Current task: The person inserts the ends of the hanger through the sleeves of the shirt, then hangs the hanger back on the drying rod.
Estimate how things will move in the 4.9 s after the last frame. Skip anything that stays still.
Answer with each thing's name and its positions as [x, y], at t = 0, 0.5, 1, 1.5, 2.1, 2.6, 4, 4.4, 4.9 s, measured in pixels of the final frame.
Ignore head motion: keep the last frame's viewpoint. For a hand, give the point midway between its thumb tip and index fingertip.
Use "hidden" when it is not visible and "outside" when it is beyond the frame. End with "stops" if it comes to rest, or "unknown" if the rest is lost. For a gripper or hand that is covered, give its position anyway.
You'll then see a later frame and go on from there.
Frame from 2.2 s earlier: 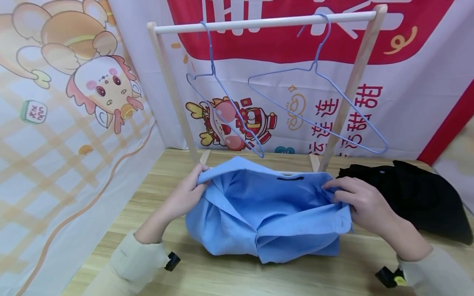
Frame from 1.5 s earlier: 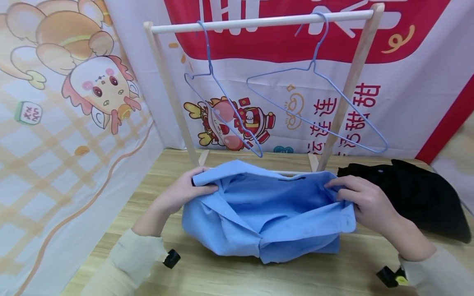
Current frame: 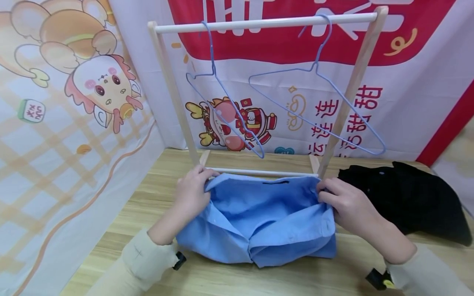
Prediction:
light blue shirt: [259, 220] [255, 219] [254, 215] [254, 210] [254, 206] [253, 211] [255, 215] [262, 209] [263, 203]
left hand: [210, 182] [206, 183] [196, 186] [198, 170] [190, 163] [196, 170] [209, 177] [207, 182] [205, 176]
right hand: [314, 200] [311, 196] [309, 195] [311, 194] [321, 188] [319, 187] [315, 192] [326, 184] [325, 185]

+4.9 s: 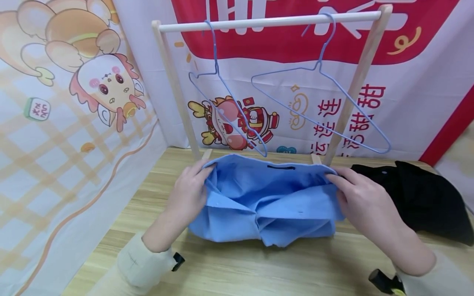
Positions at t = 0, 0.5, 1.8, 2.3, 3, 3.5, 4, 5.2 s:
light blue shirt: [265, 201] [262, 208] [258, 204] [258, 203] [258, 205] [260, 206] [259, 203] [254, 203]
left hand: [208, 175] [208, 181] [205, 180] [206, 178] [205, 179] [206, 179] [205, 177] [200, 169]
right hand: [328, 184] [318, 187] [312, 172] [314, 171] [313, 176] [312, 175] [314, 174] [303, 176]

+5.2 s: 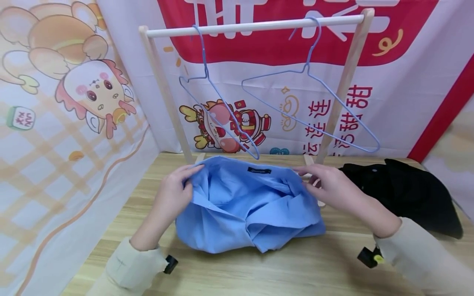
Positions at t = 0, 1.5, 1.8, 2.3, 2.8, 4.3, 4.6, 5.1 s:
blue wire hanger: [215, 103] [215, 103] [215, 103] [208, 99] [211, 94] [254, 107] [269, 127] [286, 146]
right hand: [295, 177] [240, 125] [232, 122] [232, 124] [241, 120] [292, 142] [310, 158] [335, 173]

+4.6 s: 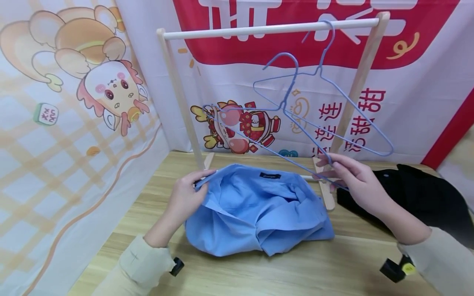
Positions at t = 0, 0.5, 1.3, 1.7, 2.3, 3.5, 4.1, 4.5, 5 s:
light blue shirt: [256, 211] [256, 212] [254, 212] [254, 210] [254, 209] [258, 213] [253, 215] [250, 215] [245, 213]
blue wire hanger: [279, 128] [296, 148] [301, 177] [302, 183] [293, 188] [264, 195] [255, 195] [251, 192] [249, 189]
left hand: [207, 177] [207, 177] [203, 175] [203, 171] [204, 171] [221, 182] [234, 196] [243, 201] [249, 202]
right hand: [321, 160] [346, 176] [359, 202] [364, 205] [354, 205] [324, 205] [314, 209] [310, 210] [306, 214]

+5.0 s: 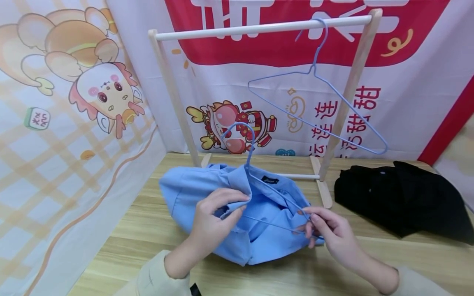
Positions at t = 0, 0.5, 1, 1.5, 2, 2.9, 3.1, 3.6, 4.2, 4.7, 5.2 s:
light blue shirt: [241, 215] [239, 214] [239, 213] [241, 213] [241, 216] [240, 216] [240, 216] [239, 217] [241, 216] [244, 212] [250, 209]
blue wire hanger: [244, 190] [243, 189] [245, 188] [247, 189] [243, 192] [237, 184] [236, 182] [234, 182] [236, 180] [236, 179] [240, 182]
left hand: [244, 203] [240, 204] [231, 196] [208, 173] [197, 183] [191, 182] [190, 183] [189, 183] [191, 182] stops
right hand: [302, 214] [299, 210] [300, 209] [303, 208] [300, 208] [326, 192] [327, 189] [305, 208] [301, 215] [313, 202] [328, 193]

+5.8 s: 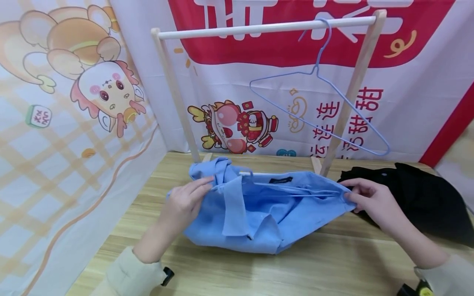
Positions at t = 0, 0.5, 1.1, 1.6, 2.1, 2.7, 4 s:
blue wire hanger: [250, 187] [255, 197] [253, 185] [251, 183] [252, 186] [250, 187] [247, 182]
left hand: [208, 188] [216, 200] [209, 192] [206, 188] stops
right hand: [338, 187] [342, 184] [348, 181] [329, 196] [306, 208] [297, 207] [296, 219]

